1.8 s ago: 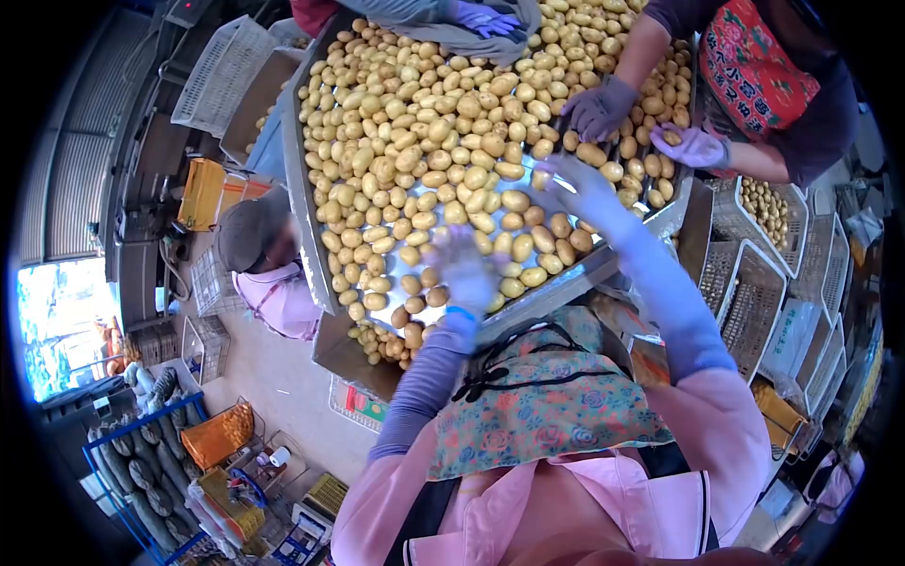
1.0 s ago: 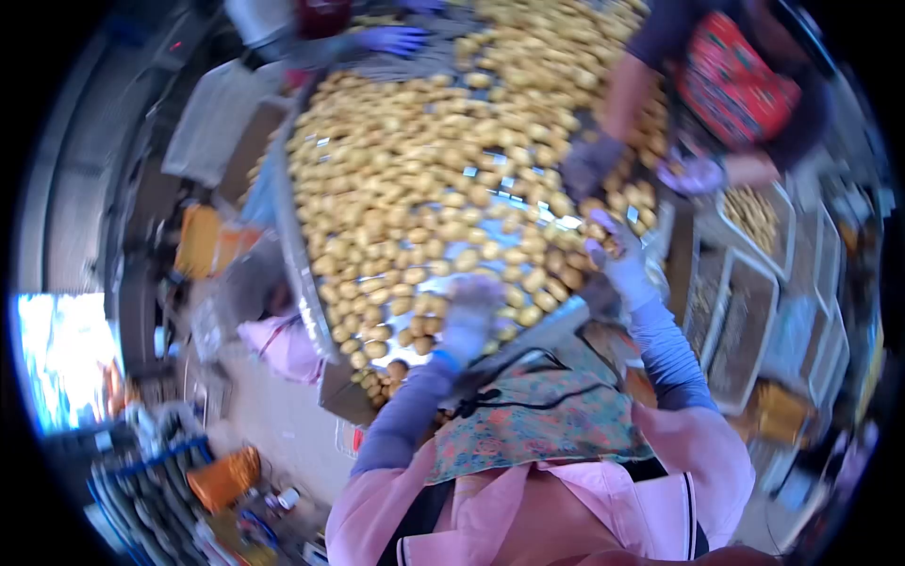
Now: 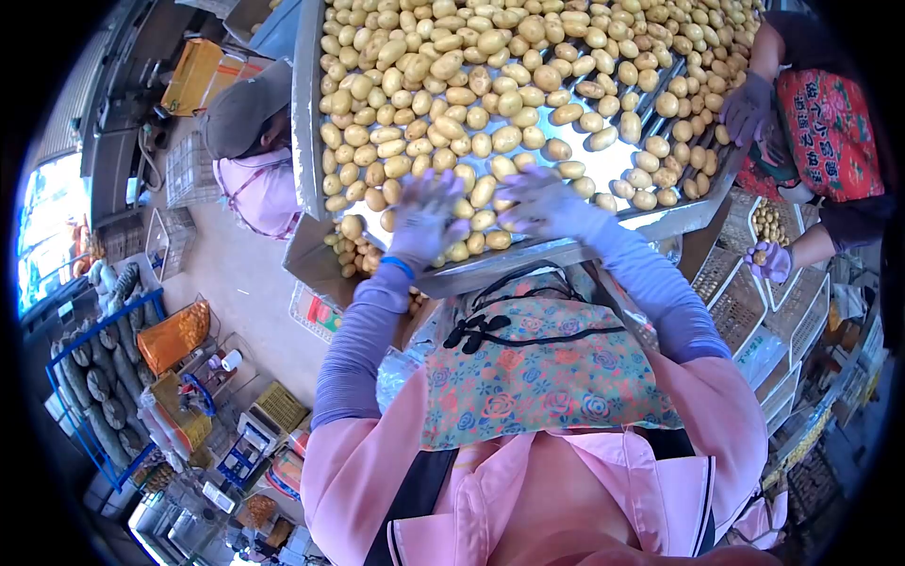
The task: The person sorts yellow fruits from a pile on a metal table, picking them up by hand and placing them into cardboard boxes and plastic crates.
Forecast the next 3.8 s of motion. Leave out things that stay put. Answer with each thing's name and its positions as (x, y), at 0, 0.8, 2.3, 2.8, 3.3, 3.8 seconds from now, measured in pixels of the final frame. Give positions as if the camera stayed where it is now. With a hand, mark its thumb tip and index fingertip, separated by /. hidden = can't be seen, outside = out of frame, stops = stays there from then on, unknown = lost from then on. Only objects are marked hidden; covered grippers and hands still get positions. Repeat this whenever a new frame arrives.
left hand: (453, 210)/(442, 167) (448, 231)/(439, 193) (477, 211)/(476, 171) (527, 162)/(513, 122) (452, 196)/(426, 164) (496, 115)/(461, 82)
right hand: (520, 222)/(511, 205) (532, 196)/(528, 159) (552, 133)/(546, 120) (665, 259)/(670, 232) (497, 227)/(481, 194) (538, 73)/(547, 46)

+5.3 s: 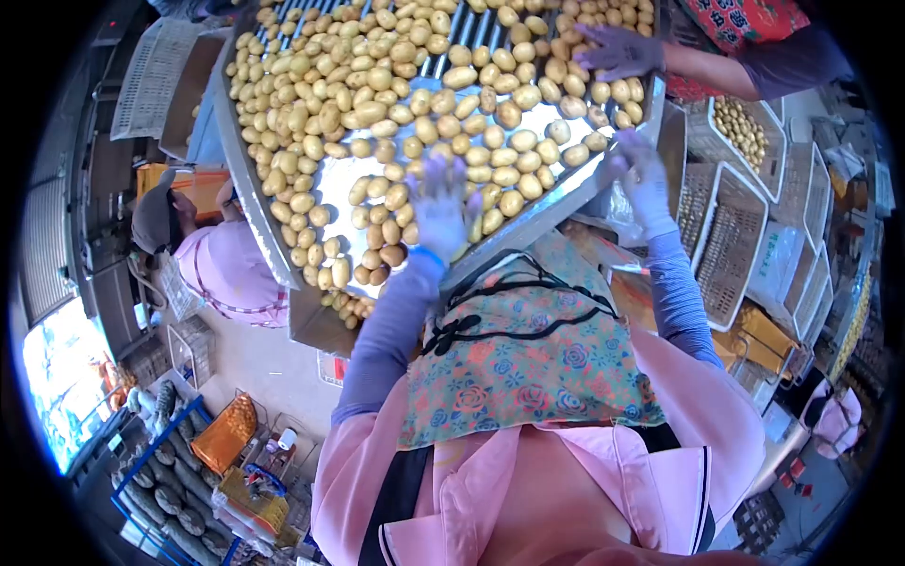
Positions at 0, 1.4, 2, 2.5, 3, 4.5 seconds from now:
left hand: (458, 177)/(429, 146) (403, 248)/(380, 224) (367, 186)/(327, 184) (351, 261)/(322, 246) (322, 160)/(288, 152) (392, 260)/(375, 221)
right hand: (626, 161)/(641, 132) (529, 135)/(505, 108) (678, 154)/(702, 133) (430, 246)/(399, 223) (476, 73)/(470, 57) (664, 147)/(676, 128)

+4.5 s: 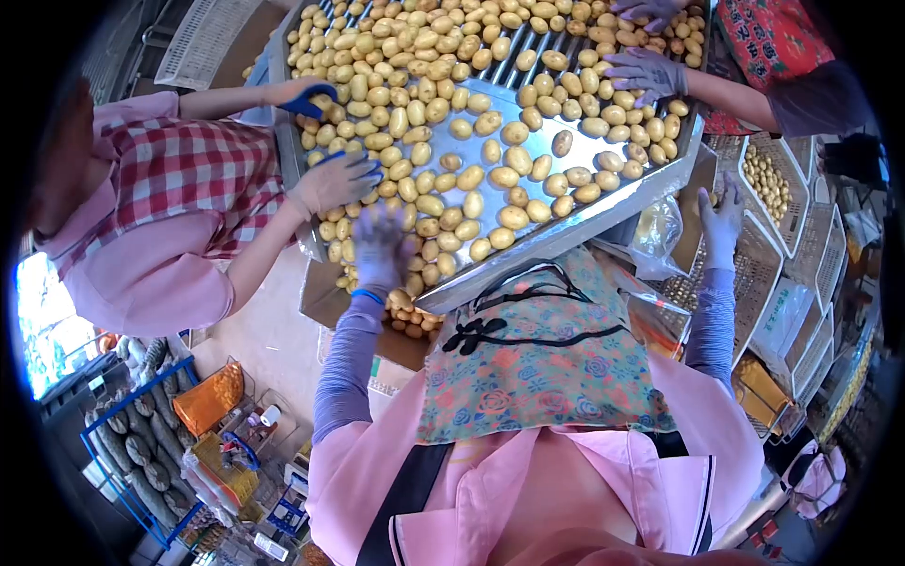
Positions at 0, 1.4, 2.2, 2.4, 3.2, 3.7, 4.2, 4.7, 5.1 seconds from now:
left hand: (429, 250)/(420, 209) (447, 209)/(403, 196) (517, 211)/(512, 176) (410, 229)/(381, 206) (473, 231)/(461, 192) (428, 156)/(393, 140) (424, 188)/(396, 164) (430, 93)/(426, 87) (520, 133)/(523, 113)
right hand: (700, 188)/(713, 171) (506, 143)/(494, 130) (594, 186)/(596, 138) (505, 217)/(491, 175) (432, 103)/(432, 94) (735, 210)/(752, 202) (465, 221)/(442, 192) (527, 108)/(521, 82) (608, 170)/(603, 147)

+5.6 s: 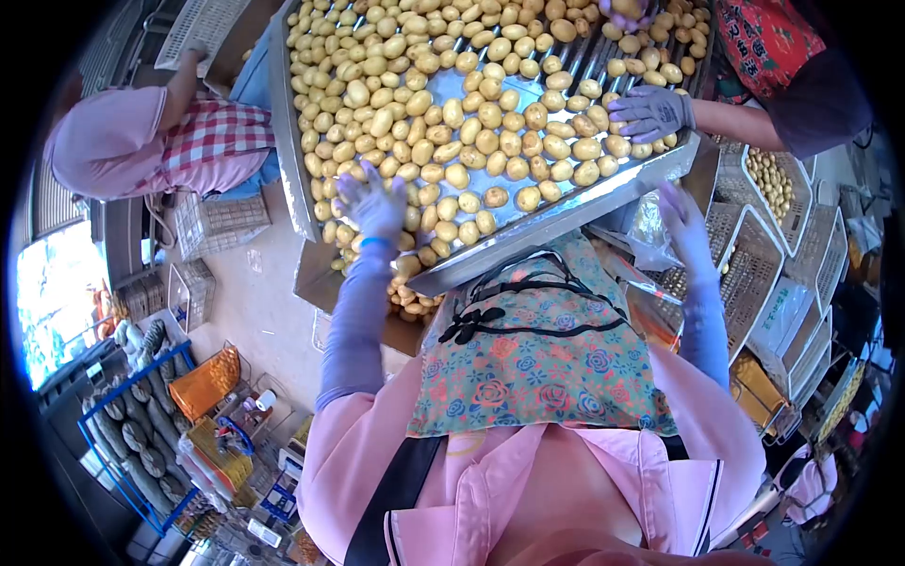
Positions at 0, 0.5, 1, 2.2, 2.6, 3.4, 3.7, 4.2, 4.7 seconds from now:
left hand: (397, 178)/(361, 159) (412, 202)/(387, 173) (496, 212)/(496, 174) (432, 205)/(413, 165) (491, 148)/(468, 114) (395, 189)/(376, 159) (490, 137)/(462, 100) (374, 204)/(347, 183) (397, 139)/(365, 125)
right hand: (661, 199)/(658, 181) (476, 210)/(462, 181) (574, 126)/(570, 111) (501, 190)/(490, 182) (524, 99)/(519, 70) (579, 149)/(577, 134) (553, 110)/(557, 80) (447, 231)/(419, 211) (566, 73)/(561, 64)

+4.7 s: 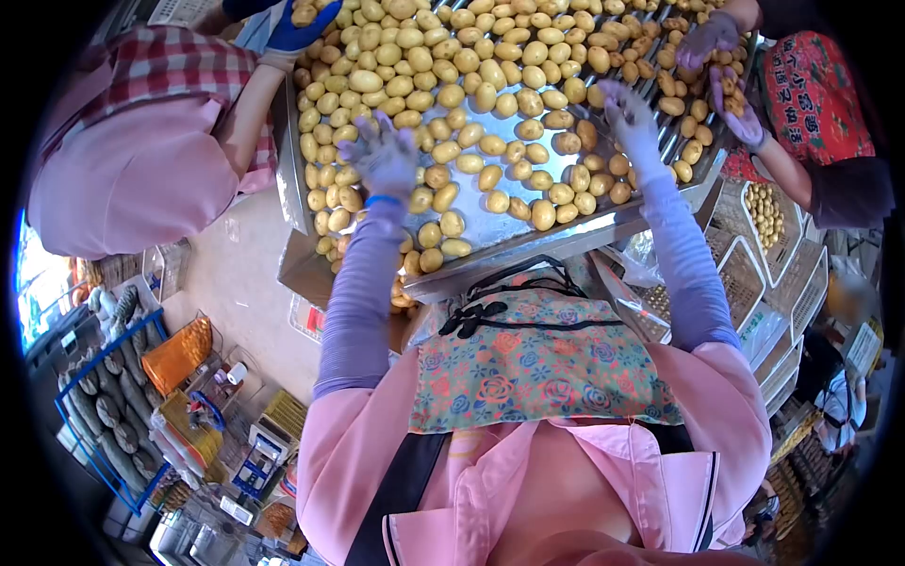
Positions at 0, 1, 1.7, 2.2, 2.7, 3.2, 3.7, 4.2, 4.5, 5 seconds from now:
handful of yellow potatoes: hidden (562, 157) (694, 267) (683, 195) (784, 248) hidden hidden hidden hidden hidden
left hand: (408, 134)/(375, 114) (542, 122)/(546, 92) (614, 250)/(630, 214) (471, 184)/(445, 156) (412, 175)/(391, 145) (456, 238)/(453, 202) (413, 167)/(388, 152) (397, 312)/(377, 296) (422, 397)/(416, 394) (397, 395)/(397, 396)
right hand: (606, 98)/(601, 86) (562, 160)/(557, 142) (719, 262)/(700, 249) (714, 203)/(709, 182) (740, 208)/(757, 191) (558, 208)/(545, 164) (459, 232)/(442, 222) (460, 243)/(410, 207) (394, 278)/(339, 267) (391, 253)/(359, 244)

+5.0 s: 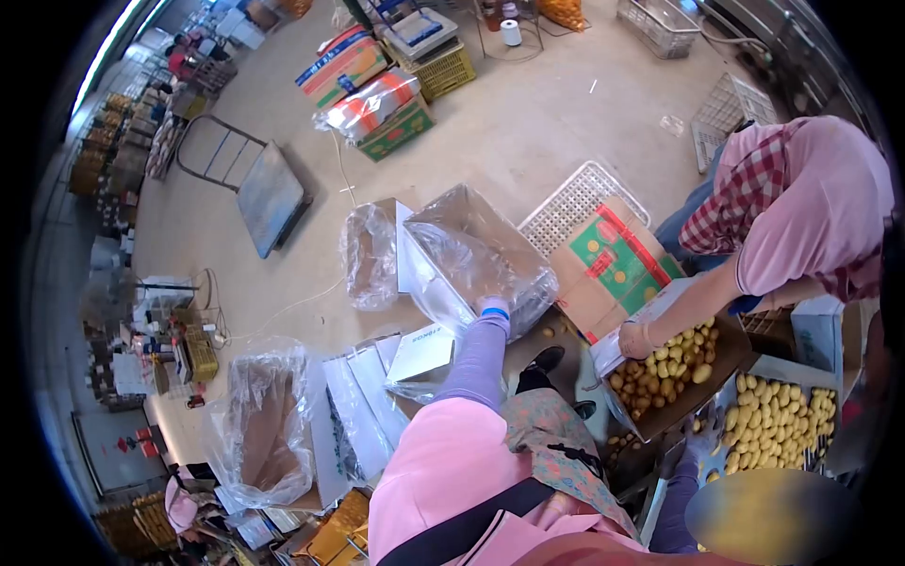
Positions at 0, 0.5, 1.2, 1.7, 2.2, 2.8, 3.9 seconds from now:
plastic-lined cardboard box: (478, 259) (475, 298) (577, 338) (611, 343) (671, 337) (674, 327) (729, 333)
small cluster of yellow potatoes: hidden hidden (704, 449) (698, 465) (702, 465) (700, 470) hidden
left hand: (504, 294)/(496, 287) (444, 304)/(434, 297) (565, 413)/(557, 400) (589, 421)/(581, 410) (614, 408)/(609, 400) (624, 390)/(625, 381) (755, 474)/(772, 463)
right hand: (690, 408)/(712, 392) (697, 409)/(718, 398) (698, 425)/(719, 413) (694, 441)/(702, 431) (690, 465)/(701, 454) (689, 472)/(707, 465) (745, 513)/(750, 515)

